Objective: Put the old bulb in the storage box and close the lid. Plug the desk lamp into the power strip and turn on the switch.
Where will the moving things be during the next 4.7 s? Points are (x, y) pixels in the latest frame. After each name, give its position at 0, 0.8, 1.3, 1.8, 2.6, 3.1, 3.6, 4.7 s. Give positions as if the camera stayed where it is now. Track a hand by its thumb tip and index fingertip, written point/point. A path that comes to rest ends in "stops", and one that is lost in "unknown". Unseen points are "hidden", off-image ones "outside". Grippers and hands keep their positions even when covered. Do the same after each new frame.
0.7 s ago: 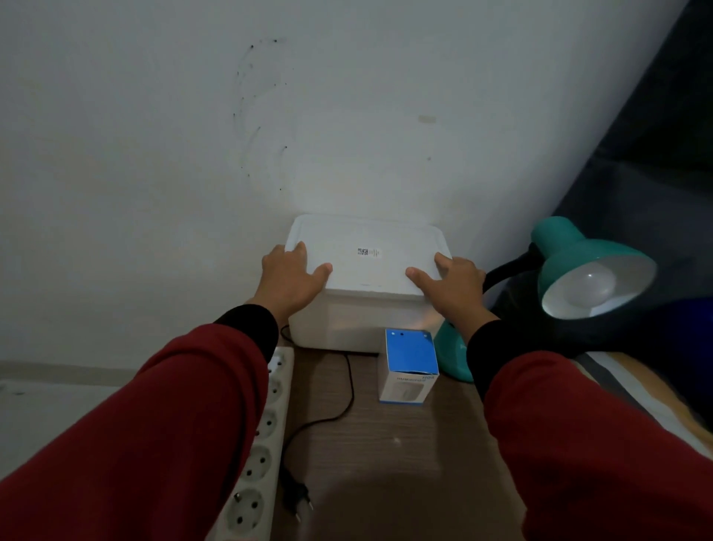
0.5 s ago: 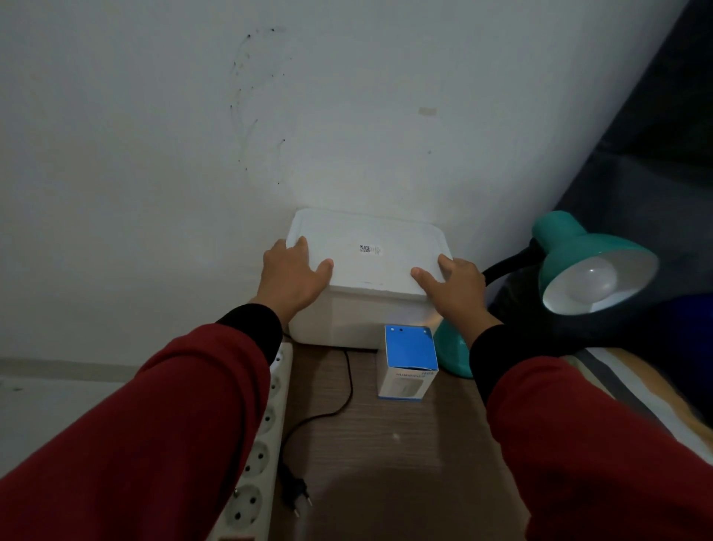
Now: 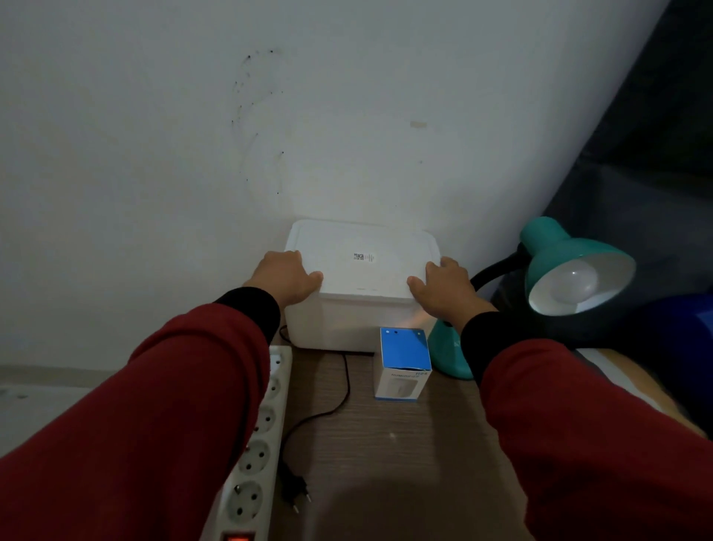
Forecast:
black lamp plug with cord: (293, 486) (293, 486) (293, 486) (293, 481) (254, 449) (252, 451) (255, 455) hidden
left hand: (319, 269)/(294, 268) (233, 329)/(212, 317) (227, 440)/(221, 427) (235, 476)/(231, 443) (232, 473)/(231, 440) (231, 473)/(229, 438) (232, 475)/(230, 440) (315, 366)/(301, 351)
right hand: (411, 275)/(429, 275) (363, 342)/(387, 326) (294, 461)/(303, 413) (279, 478)/(297, 427) (250, 441)/(250, 414) (247, 449)/(247, 429) (250, 456)/(249, 439) (451, 372)/(460, 341)

